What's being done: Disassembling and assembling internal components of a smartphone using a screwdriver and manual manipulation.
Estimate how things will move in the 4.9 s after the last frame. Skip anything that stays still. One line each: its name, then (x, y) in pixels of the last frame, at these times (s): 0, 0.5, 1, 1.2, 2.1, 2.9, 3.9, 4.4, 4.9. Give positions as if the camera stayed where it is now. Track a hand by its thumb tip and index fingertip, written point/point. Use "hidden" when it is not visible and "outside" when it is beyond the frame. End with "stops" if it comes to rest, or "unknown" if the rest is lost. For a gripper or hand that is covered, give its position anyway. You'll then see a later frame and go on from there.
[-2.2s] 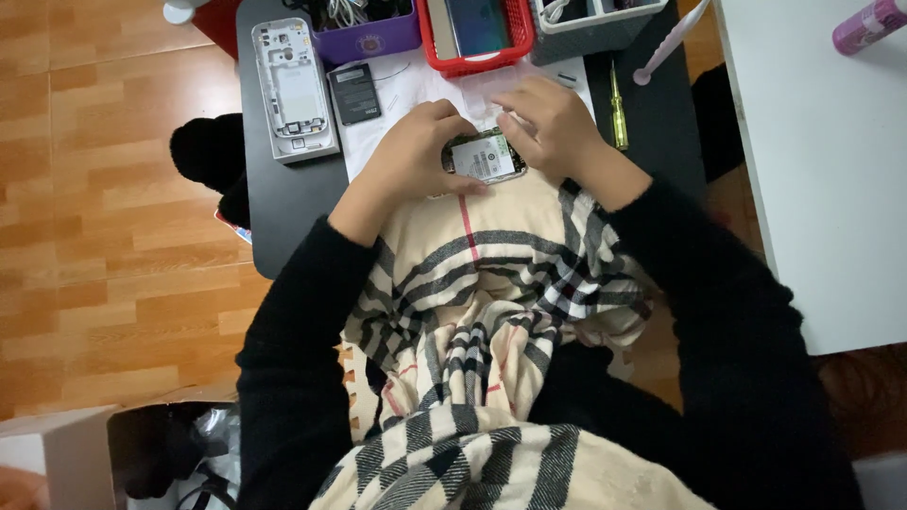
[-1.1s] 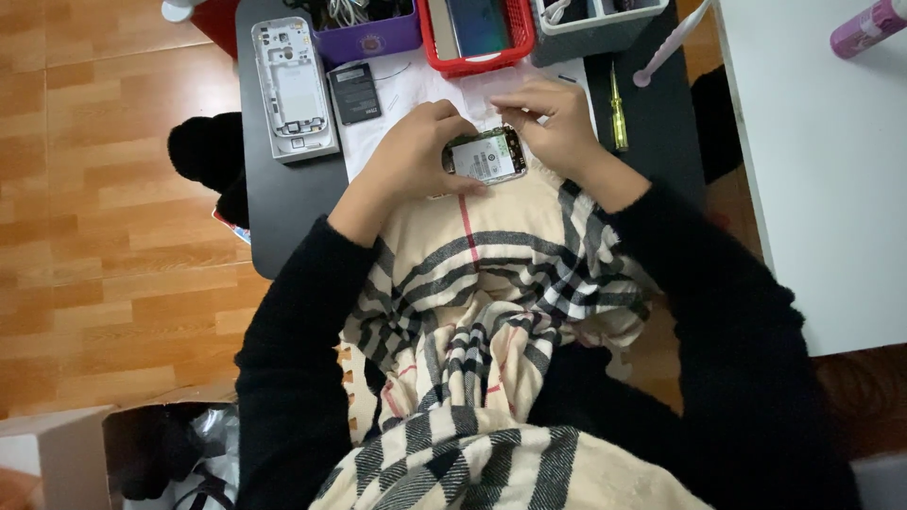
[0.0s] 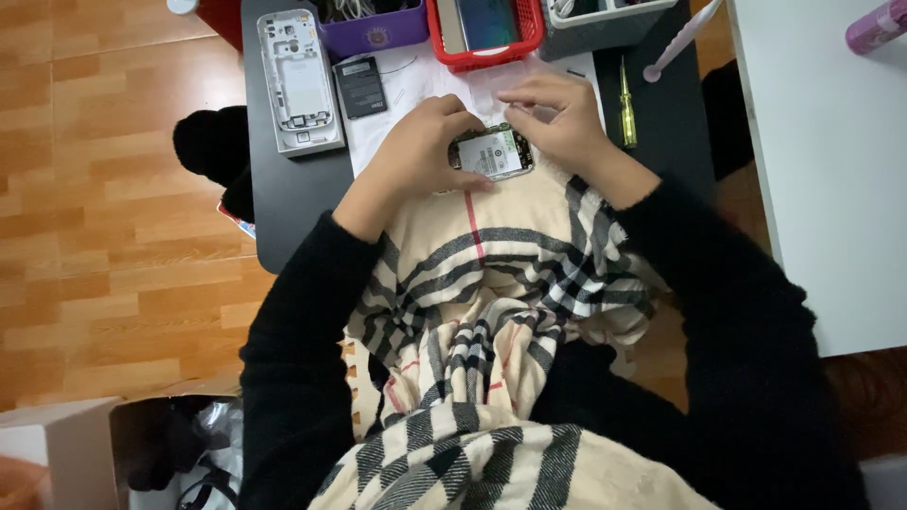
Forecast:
small silver precision screwdriver: (510, 112) (511, 110) (512, 111) (512, 109) (524, 75) (504, 118) (505, 120) (504, 119) (497, 128)
right hand: (503, 108)/(494, 95) (502, 109)/(496, 97) (507, 99)/(500, 90) (509, 96)/(504, 88) (528, 72)/(527, 59) (504, 108)/(498, 99) (506, 110)/(497, 101) (509, 111)/(499, 108) (488, 133)/(486, 117)

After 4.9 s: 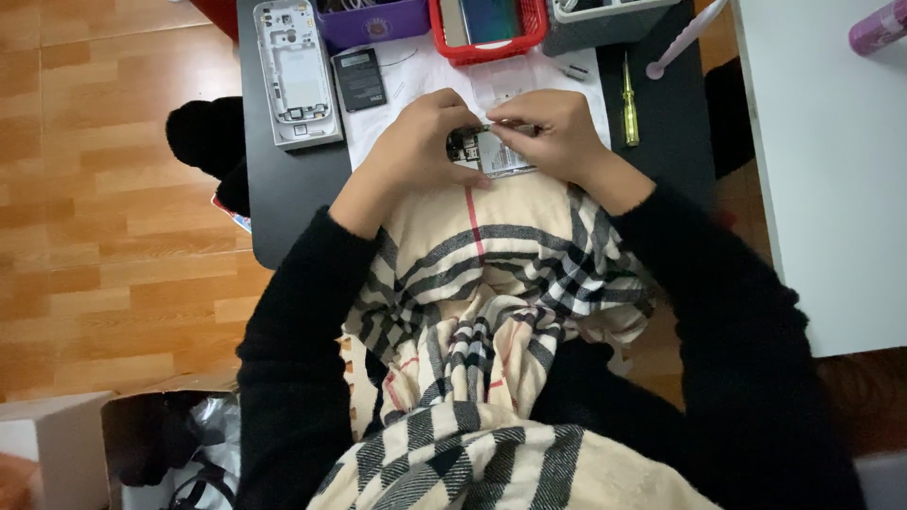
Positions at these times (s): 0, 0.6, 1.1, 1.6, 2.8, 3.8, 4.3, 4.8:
small silver precision screwdriver: (499, 123) (501, 117) (500, 115) (509, 108) (505, 113) stops
right hand: (489, 129)/(488, 113) (503, 108)/(495, 109) (508, 114)/(489, 105) (503, 108)/(491, 93) (506, 108)/(491, 95) (502, 117)/(485, 101) (505, 113)/(486, 101) (504, 112)/(494, 106)

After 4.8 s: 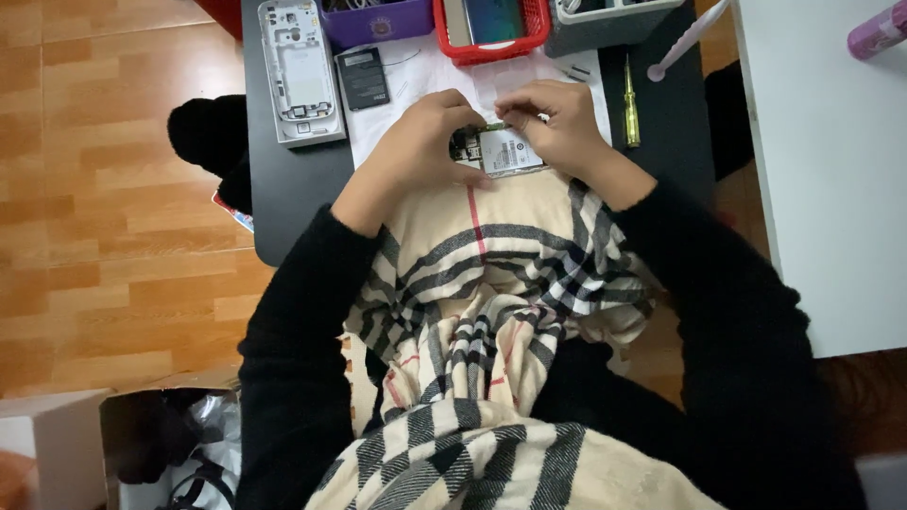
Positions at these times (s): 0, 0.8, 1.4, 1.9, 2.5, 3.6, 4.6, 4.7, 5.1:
left hand: (491, 191)/(486, 128) (490, 190)/(486, 125) (493, 189)/(486, 128) (493, 190)/(487, 125) (508, 110)/(512, 105) (508, 107)/(504, 111) (510, 117)/(509, 117) (510, 119)/(509, 119) (511, 129)/(504, 124)
right hand: (506, 112)/(495, 106) (503, 110)/(497, 106) (492, 124)/(498, 104) (505, 112)/(489, 80) (493, 114)/(497, 50) (493, 125)/(495, 76) (500, 125)/(480, 84) (501, 125)/(480, 84) (524, 113)/(511, 54)

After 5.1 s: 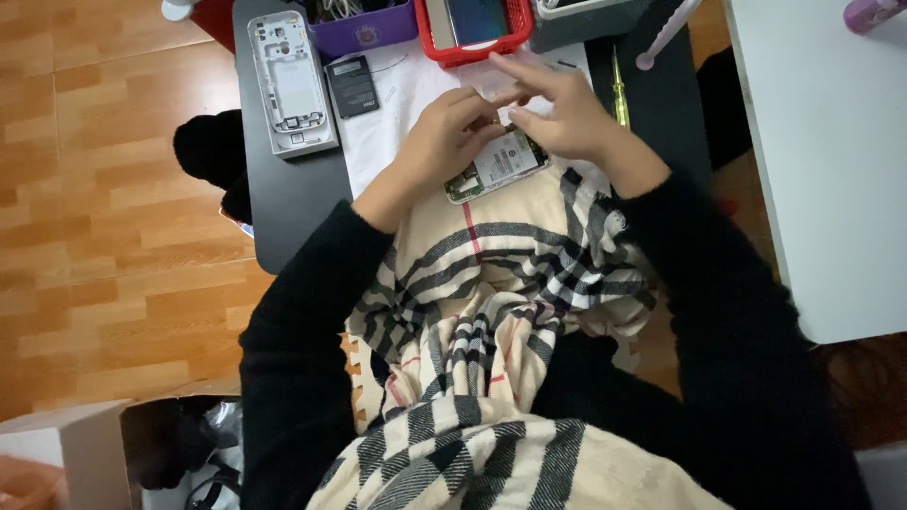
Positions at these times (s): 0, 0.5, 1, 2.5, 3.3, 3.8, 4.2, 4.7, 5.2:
left hand: (500, 130)/(492, 125) (497, 137)/(497, 137) (506, 129)/(472, 143) (500, 131)/(490, 129) (493, 132)/(495, 125) (499, 131)/(485, 134) (458, 123)/(464, 123) (456, 127)/(459, 126) (460, 132)/(462, 129)
right hand: (511, 113)/(494, 56) (493, 112)/(490, 105) (492, 120)/(499, 132) (491, 114)/(484, 98) (487, 118)/(477, 101) (480, 125)/(490, 123) (492, 120)/(484, 119) (486, 120)/(477, 115) (492, 121)/(476, 117)

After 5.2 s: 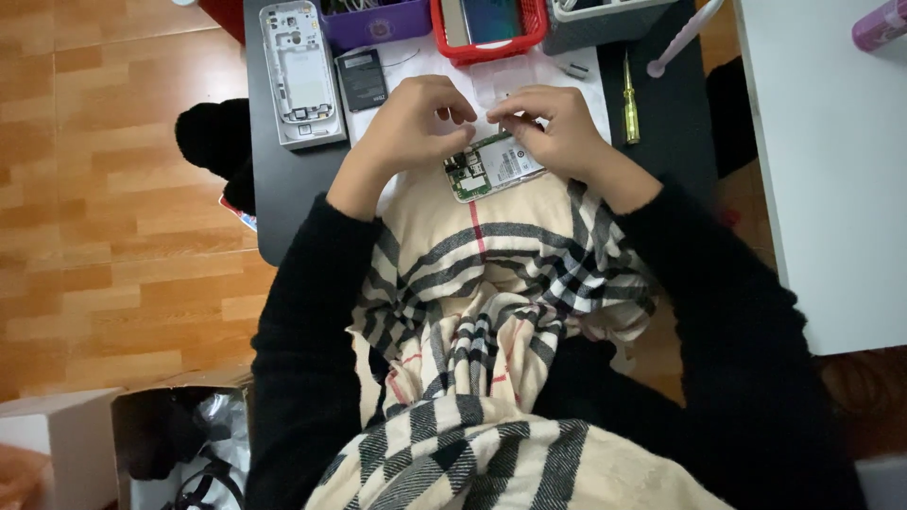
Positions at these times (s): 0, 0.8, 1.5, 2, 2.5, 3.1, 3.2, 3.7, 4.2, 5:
opened smartphone with exposed circuit board: (495, 164) (497, 161) (495, 161) (496, 162) (497, 160) (496, 159) (497, 159) (496, 154) (501, 142) (503, 143)
small silver precision screwdriver: (500, 126) (506, 130) (508, 131) (507, 129) (501, 122) (504, 120) (503, 119) (506, 117) (513, 115) (537, 100)
left hand: (470, 130)/(472, 127) (475, 204)/(473, 145) (473, 211)/(472, 145) (470, 207)/(474, 141) (471, 207)/(474, 141) (473, 207)/(472, 143) (472, 206)/(471, 143) (468, 190)/(478, 135) (462, 169)/(473, 117) (524, 138)/(518, 135)
right hand: (503, 121)/(487, 115) (488, 138)/(481, 118) (490, 128)/(480, 115) (490, 127)/(482, 118) (502, 110)/(488, 107) (504, 110)/(491, 101) (503, 109)/(492, 100) (504, 109)/(493, 97) (508, 102)/(513, 102) (534, 80)/(543, 88)

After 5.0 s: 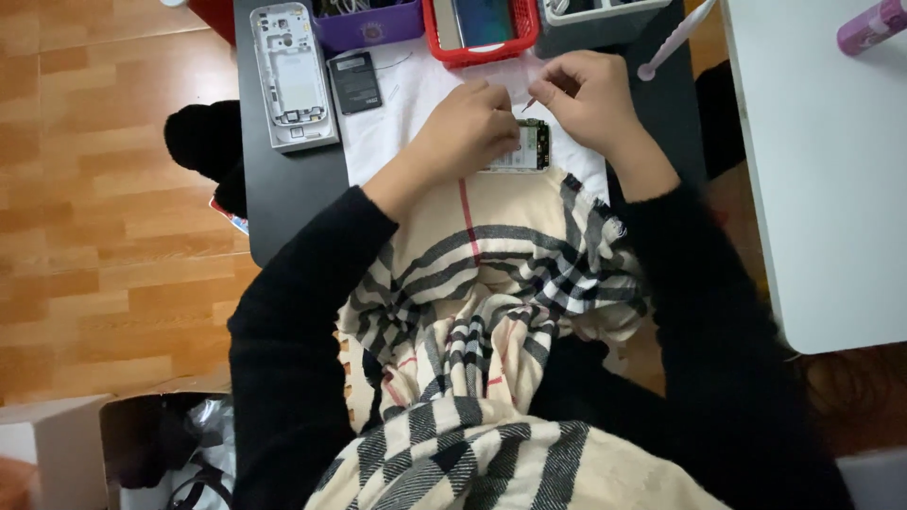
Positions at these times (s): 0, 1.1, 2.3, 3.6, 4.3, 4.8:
small silver precision screwdriver: (531, 102) (518, 108) (581, 64) (570, 67) stops
left hand: (518, 140)/(513, 137) (496, 95)/(492, 93) (467, 181)/(459, 118) stops
right hand: (528, 83)/(537, 91) (516, 95)/(522, 100) (593, 29)/(583, 18) (580, 34)/(572, 28) stops

